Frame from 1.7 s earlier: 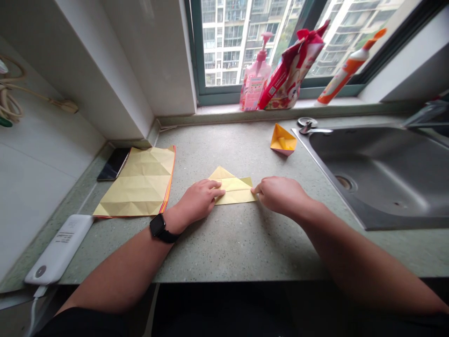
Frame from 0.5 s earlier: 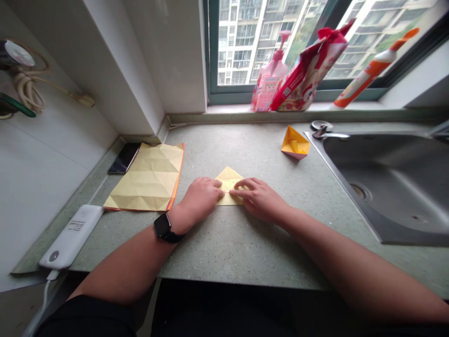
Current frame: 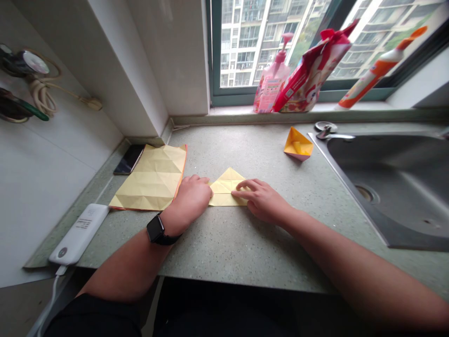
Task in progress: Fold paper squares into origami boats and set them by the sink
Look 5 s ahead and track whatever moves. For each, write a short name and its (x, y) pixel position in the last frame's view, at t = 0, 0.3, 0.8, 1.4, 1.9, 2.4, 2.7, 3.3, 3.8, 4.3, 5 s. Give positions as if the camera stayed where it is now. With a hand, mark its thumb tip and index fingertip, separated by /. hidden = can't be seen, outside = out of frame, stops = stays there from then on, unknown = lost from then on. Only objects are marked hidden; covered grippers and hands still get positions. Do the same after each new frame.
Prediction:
left hand: (207, 193)/(209, 194) (194, 193)/(198, 197) (216, 199)/(227, 197) (227, 201)/(228, 199) (212, 197)/(211, 200) (207, 185)/(204, 190) (214, 214)/(219, 194) (202, 181)/(206, 183) (196, 171)/(190, 153) (221, 208)/(233, 205) (222, 208)/(233, 205)
right hand: (249, 199)/(231, 196) (249, 199)/(230, 197) (249, 199)/(231, 199) (247, 201)/(231, 198) (258, 199)/(257, 204) (258, 191)/(264, 197) (256, 184)/(256, 188) (246, 204)/(238, 188) (248, 186)/(245, 187) (250, 194)/(239, 190) (244, 189)/(237, 189)

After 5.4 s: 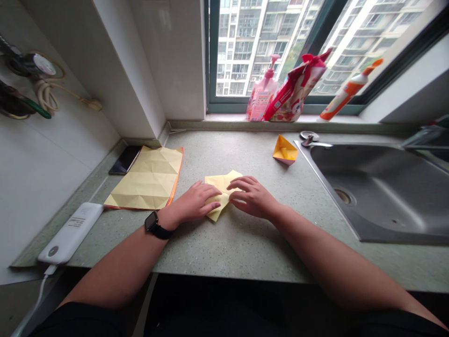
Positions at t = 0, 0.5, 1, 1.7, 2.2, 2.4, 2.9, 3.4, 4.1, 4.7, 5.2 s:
left hand: (220, 205)/(223, 200) (214, 205)/(216, 205) (209, 194)/(210, 198) (207, 193)/(218, 193) (217, 205)/(226, 205) (218, 205)/(226, 204) (217, 205)/(222, 206) (204, 203)/(202, 211) (211, 196)/(212, 195) (219, 211)/(223, 206) (216, 208)/(217, 206)
right hand: (229, 200)/(229, 203) (233, 200)/(227, 198) (238, 195)/(229, 190) (238, 193)/(231, 194) (237, 201)/(225, 204) (237, 203)/(225, 204) (239, 203)/(228, 204) (252, 202)/(247, 207) unknown

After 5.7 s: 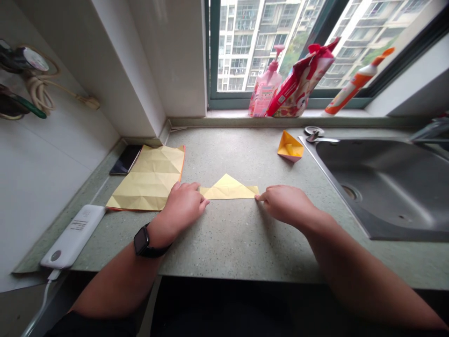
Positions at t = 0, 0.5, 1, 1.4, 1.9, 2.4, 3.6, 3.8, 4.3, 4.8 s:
folded yellow origami paper: (227, 189) (227, 189) (219, 182) (213, 180) (215, 183) (213, 183) (213, 183) (213, 183) (214, 184) (210, 185)
left hand: (206, 201)/(202, 206) (198, 191)/(206, 189) (214, 202)/(217, 205) (226, 205)/(229, 202) (223, 206)/(228, 199) (223, 208)/(230, 196) (241, 213)/(238, 197) (236, 208)/(233, 201) (222, 201)/(220, 202) (194, 178)/(194, 168)
right hand: (258, 196)/(259, 202) (236, 209)/(226, 206) (228, 205)/(222, 189) (226, 204)/(223, 197) (238, 195)/(236, 198) (235, 192)/(236, 195) (238, 188)/(236, 188) (237, 189)/(236, 188) (236, 192)/(236, 189) (237, 196)/(228, 198)

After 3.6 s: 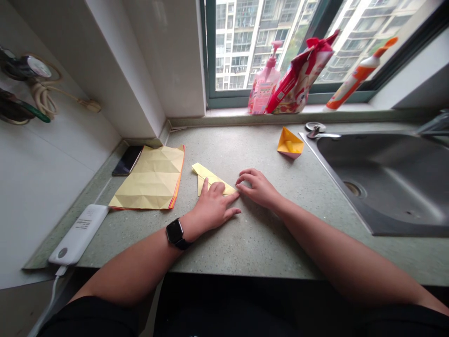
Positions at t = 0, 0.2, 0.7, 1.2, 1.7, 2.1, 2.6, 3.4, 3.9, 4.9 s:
folded yellow origami paper: (213, 182) (212, 181) (214, 183) (210, 183) (212, 184) (214, 189) (228, 179) (222, 179) stops
left hand: (240, 211)/(237, 195) (235, 206)/(232, 199) (221, 199)/(219, 200) (194, 178)/(193, 167) (189, 179)/(199, 170) (195, 177)/(197, 179) (211, 187)/(216, 180) (221, 196)/(229, 188) (221, 195)/(226, 193) (221, 196)/(225, 197)
right hand: (237, 186)/(236, 186) (237, 187)/(236, 186) (236, 190)/(235, 187) (236, 194)/(228, 196) (235, 194)/(230, 199) (235, 193)/(231, 197) (233, 196)/(225, 195) (232, 199)/(226, 201) (230, 200)/(225, 202) (227, 207)/(221, 207)

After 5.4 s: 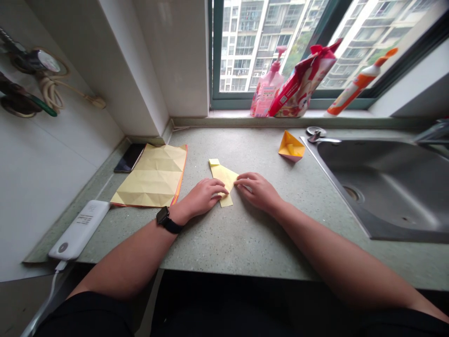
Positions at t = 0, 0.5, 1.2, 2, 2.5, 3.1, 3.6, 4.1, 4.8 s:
folded yellow origami paper: (224, 181) (232, 186) (236, 187) (237, 180) (222, 196) (226, 192) (223, 187) (222, 180) (222, 180)
left hand: (221, 197)/(229, 197) (222, 206)/(236, 211) (227, 206)/(235, 210) (222, 188)/(225, 188) (211, 170)/(204, 160) (231, 228)/(225, 211) (222, 206)/(215, 209) (222, 197)/(220, 198) (219, 199)/(219, 197)
right hand: (238, 187)/(231, 186) (248, 171)/(247, 169) (244, 184)/(242, 176) (248, 179)/(248, 172) (243, 182)/(242, 182) (240, 192)/(234, 190) (240, 191)/(234, 191) (236, 199)/(227, 198) (232, 203)/(223, 203)

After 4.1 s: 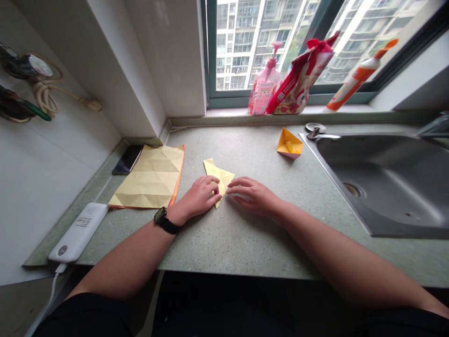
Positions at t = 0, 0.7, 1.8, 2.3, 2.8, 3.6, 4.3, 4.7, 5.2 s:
folded yellow origami paper: (220, 180) (220, 180) (219, 179) (220, 179) (220, 180) (222, 180) (225, 180) (224, 180) (228, 185)
left hand: (220, 197)/(219, 198) (217, 199)/(217, 197) (219, 198)/(219, 195) (217, 198)/(219, 196) (217, 199)/(218, 197) (206, 200)/(225, 189) (216, 195)/(224, 194) (217, 196)/(223, 197) (220, 200)/(229, 199)
right hand: (234, 198)/(225, 197) (230, 202)/(221, 203) (227, 213)/(216, 212) (227, 214)/(215, 213) (228, 204)/(221, 203) (239, 184)/(232, 176) (241, 179)/(233, 164) (241, 174)/(231, 164) (244, 174)/(240, 176)

